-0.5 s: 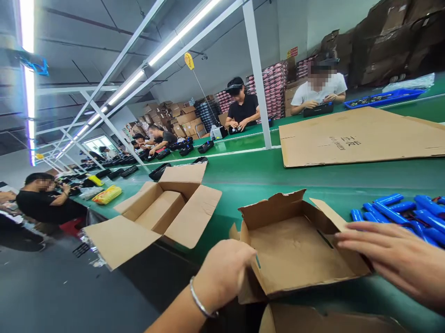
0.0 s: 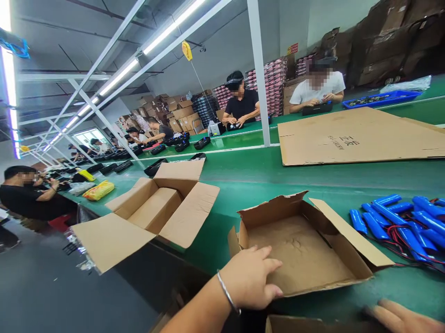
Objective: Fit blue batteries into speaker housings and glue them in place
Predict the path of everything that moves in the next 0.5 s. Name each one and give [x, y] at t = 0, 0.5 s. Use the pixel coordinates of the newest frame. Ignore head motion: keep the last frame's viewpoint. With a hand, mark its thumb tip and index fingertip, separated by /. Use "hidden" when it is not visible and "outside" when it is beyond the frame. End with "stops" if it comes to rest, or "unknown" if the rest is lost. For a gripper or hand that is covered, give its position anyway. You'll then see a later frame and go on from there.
small torn cardboard box: [305, 248] [313, 251]
left hand: [284, 294]/[283, 264] [268, 261]/[271, 225]

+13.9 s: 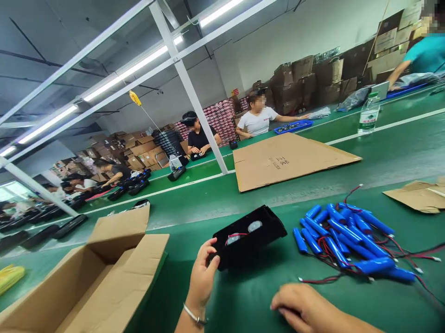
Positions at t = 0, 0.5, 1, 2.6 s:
black speaker housing: [249, 237] [252, 266] [262, 265] [275, 275]
blue battery with red wire: hidden hidden [345, 234] [248, 226]
left hand: [216, 255]/[216, 255] [210, 278]/[202, 272] [236, 249]/[224, 227] [254, 246]/[243, 223]
right hand: [283, 312]/[272, 313] [371, 267]/[350, 258] [335, 243]/[324, 226] [248, 226]/[249, 223]

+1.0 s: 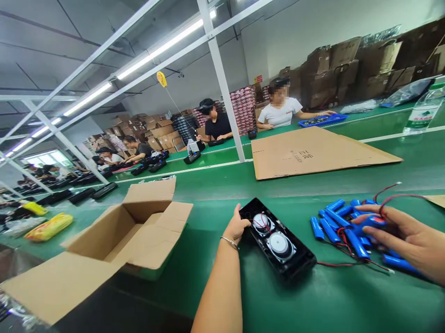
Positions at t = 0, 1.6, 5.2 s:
black speaker housing: [276, 240] [289, 249] [296, 242]
blue battery with red wire: [372, 221] [265, 207] [273, 204]
left hand: [251, 224]/[240, 206] [270, 223]/[260, 204] [280, 229]/[272, 213]
right hand: [359, 227]/[348, 213] [266, 206]/[266, 205] unknown

